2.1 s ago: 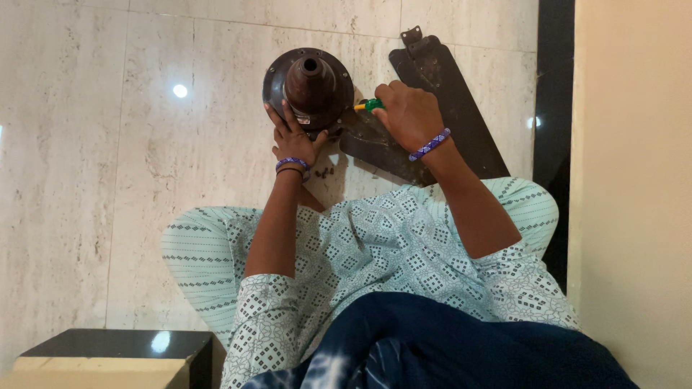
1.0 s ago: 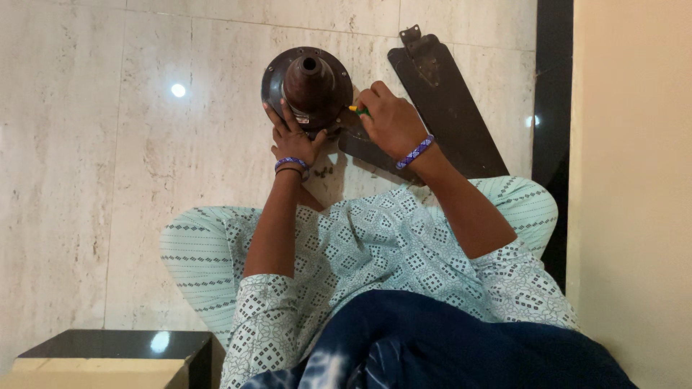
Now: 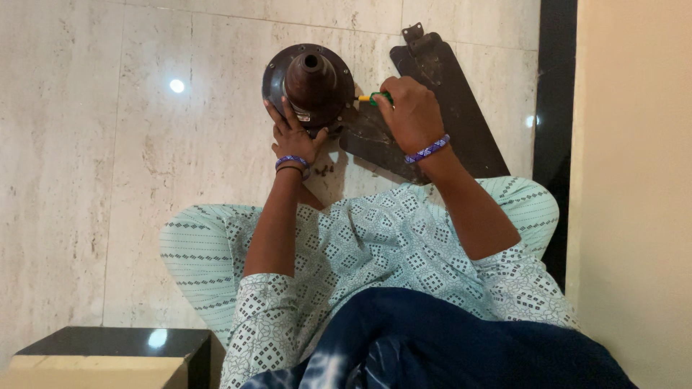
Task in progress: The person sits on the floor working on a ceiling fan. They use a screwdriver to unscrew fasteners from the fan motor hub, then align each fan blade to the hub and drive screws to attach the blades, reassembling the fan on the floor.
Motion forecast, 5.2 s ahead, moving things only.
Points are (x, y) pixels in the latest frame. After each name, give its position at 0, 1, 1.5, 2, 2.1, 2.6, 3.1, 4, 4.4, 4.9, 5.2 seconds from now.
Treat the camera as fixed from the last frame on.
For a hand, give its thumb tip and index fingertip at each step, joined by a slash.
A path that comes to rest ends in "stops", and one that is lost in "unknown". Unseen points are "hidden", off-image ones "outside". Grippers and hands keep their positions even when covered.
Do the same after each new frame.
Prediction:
green and yellow screwdriver: (371, 98) (364, 105) (364, 98) (361, 101) (362, 100) (361, 100) (363, 105) (365, 90) (354, 101) (366, 104) (363, 105)
left hand: (326, 133)/(281, 97) (327, 133)/(281, 96) (327, 133)/(281, 96) (326, 132)/(281, 96) (327, 132)/(281, 96) (326, 133)/(281, 95) (327, 132)/(282, 95) (327, 134)/(284, 97) (328, 130)/(292, 94) (338, 127)/(302, 91) (340, 126)/(305, 89)
right hand: (376, 99)/(385, 96) (369, 114)/(367, 96) (365, 97)/(376, 87) (358, 105)/(375, 92) (364, 106)/(370, 85) (360, 103)/(374, 96) (366, 99)/(383, 97) (376, 83)/(390, 87) (369, 101)/(379, 96) (375, 105)/(382, 94) (370, 102)/(376, 93)

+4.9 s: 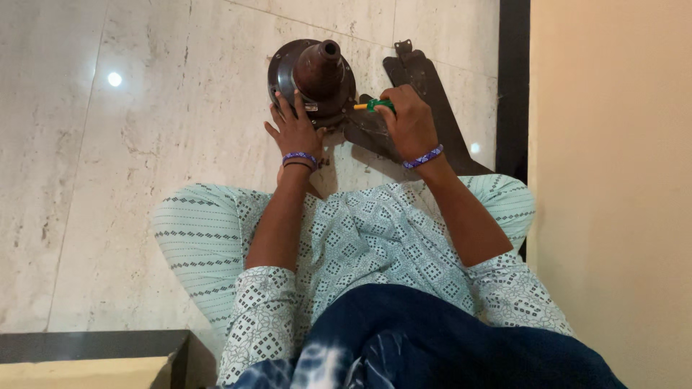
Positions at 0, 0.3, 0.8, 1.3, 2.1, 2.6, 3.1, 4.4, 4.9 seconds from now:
left hand: (325, 131)/(294, 91) (326, 129)/(297, 90) (327, 130)/(297, 89) (328, 131)/(299, 90) (316, 130)/(298, 87) (314, 132)/(296, 88) (307, 134)/(293, 90) (315, 155)/(284, 104) (314, 155)/(283, 104)
right hand: (377, 108)/(384, 99) (372, 105)/(379, 97) (373, 84)/(379, 75) (373, 95)/(371, 81) (366, 91)/(376, 73) (367, 103)/(369, 81) (370, 100)/(370, 76) (366, 110)/(369, 91) (367, 113)/(371, 91)

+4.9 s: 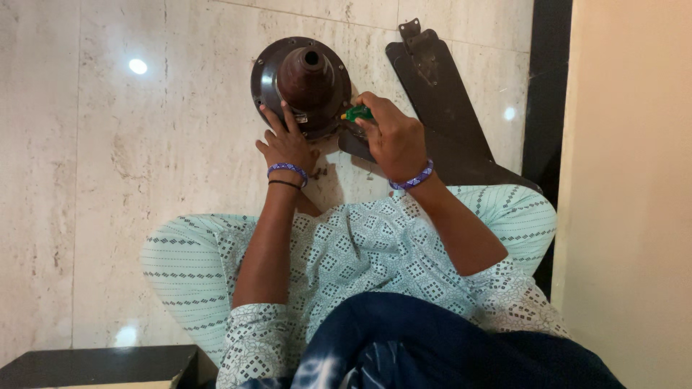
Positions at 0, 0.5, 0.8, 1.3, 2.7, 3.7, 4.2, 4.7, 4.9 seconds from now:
green and yellow screwdriver: (351, 115) (331, 97) (307, 114) (257, 102) (248, 106) (242, 115) (226, 108) (233, 106) (233, 105)
brown fan blade: (441, 165) (441, 165) (441, 165) (438, 160) (438, 160) (457, 113) (407, 14) (355, 14) (325, 14)
left hand: (317, 153)/(280, 102) (294, 99)/(323, 106) (311, 107)/(319, 119) (275, 107)/(257, 99) (263, 112)/(252, 112) (270, 103)/(251, 107) (260, 103)/(236, 107) (247, 108)/(240, 112) (250, 110)/(241, 114)
right hand: (359, 120)/(361, 97) (345, 141)/(340, 132) (314, 184)/(303, 172) (358, 157)/(353, 148) (360, 155)/(355, 149) (365, 136)/(363, 129) (365, 128)/(358, 109) (359, 136)/(349, 107) (360, 136)/(351, 117)

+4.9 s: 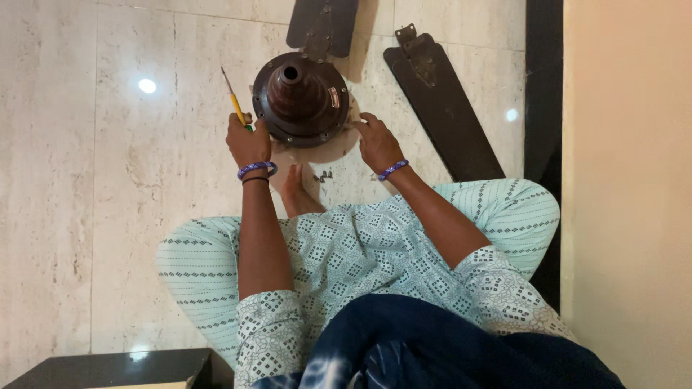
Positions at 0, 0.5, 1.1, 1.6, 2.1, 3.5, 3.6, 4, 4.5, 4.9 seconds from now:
green and yellow screwdriver: (241, 117) (244, 121) (248, 117) (250, 116) (254, 113) (261, 117) (261, 116) (247, 109) (340, 158) (348, 159)
brown fan blade: (323, 24) (288, 20) stops
brown fan blade: (444, 111) (444, 111) (441, 111) (440, 110) (432, 151) (428, 157) stops
left hand: (257, 121)/(248, 124) (260, 123)/(253, 128) (262, 123)/(255, 125) (263, 120)/(256, 122) (267, 118)/(260, 119) (273, 119)/(264, 120) (272, 119)/(264, 119) (262, 115)/(256, 114) (351, 161)/(346, 150) (357, 165)/(356, 149)
right hand: (363, 141)/(354, 123) (403, 130)/(400, 111) (420, 137)/(452, 80) (423, 140)/(443, 72) (410, 180)/(399, 114) (331, 185)/(332, 177) (331, 184)/(334, 177) (343, 168)/(346, 163) (355, 126)/(352, 117) (359, 127)/(354, 120)

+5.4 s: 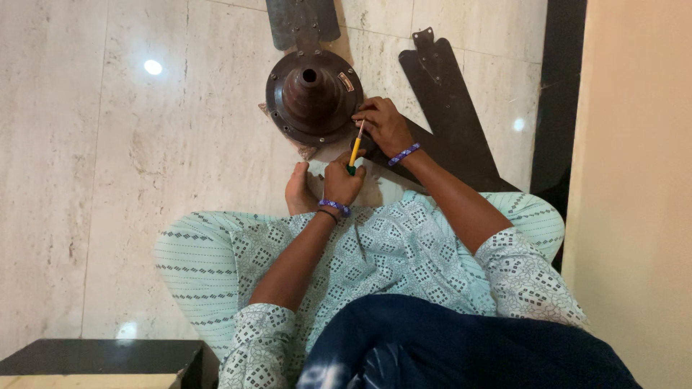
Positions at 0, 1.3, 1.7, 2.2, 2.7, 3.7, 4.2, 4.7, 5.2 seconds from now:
green and yellow screwdriver: (354, 159) (324, 147) (328, 148) (336, 151) (336, 149) (336, 142) (336, 136) stops
left hand: (362, 167)/(363, 150) (333, 150)/(333, 144) (343, 147)/(339, 143) (352, 150)/(346, 146) (351, 150)/(345, 145) (349, 142)/(345, 138) (349, 137)/(345, 132) stops
right hand: (361, 125)/(357, 118) (351, 129)/(350, 121) (351, 127)/(351, 121) (348, 126)/(352, 121) (347, 123)/(352, 121) (348, 121)/(350, 113) (348, 118)/(348, 107) (351, 115)/(350, 111) (343, 110)/(351, 110)

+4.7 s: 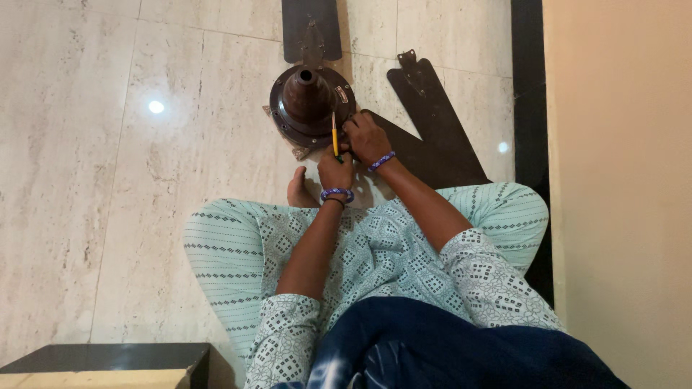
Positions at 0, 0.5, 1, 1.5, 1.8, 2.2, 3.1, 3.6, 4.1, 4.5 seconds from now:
green and yellow screwdriver: (336, 150) (334, 150) (335, 149) (336, 149) (335, 150) (335, 149) (335, 149) (342, 145) (396, 108) (388, 123)
left hand: (346, 152)/(343, 147) (344, 154)/(343, 145) (346, 152)/(343, 145) (347, 153)/(344, 146) (346, 153)/(343, 145) (345, 153)/(343, 146) (343, 152)/(342, 147) (341, 137)/(351, 131) (349, 147)/(342, 160) (352, 154)/(350, 169)
right hand: (347, 131)/(346, 127) (340, 126)/(347, 126) (346, 130)/(350, 124) (345, 132)/(348, 126) (342, 127)/(347, 124) (347, 128)/(347, 126) (357, 137)/(356, 133) (353, 179)/(348, 153) (401, 132)/(398, 111) (400, 131)/(406, 115)

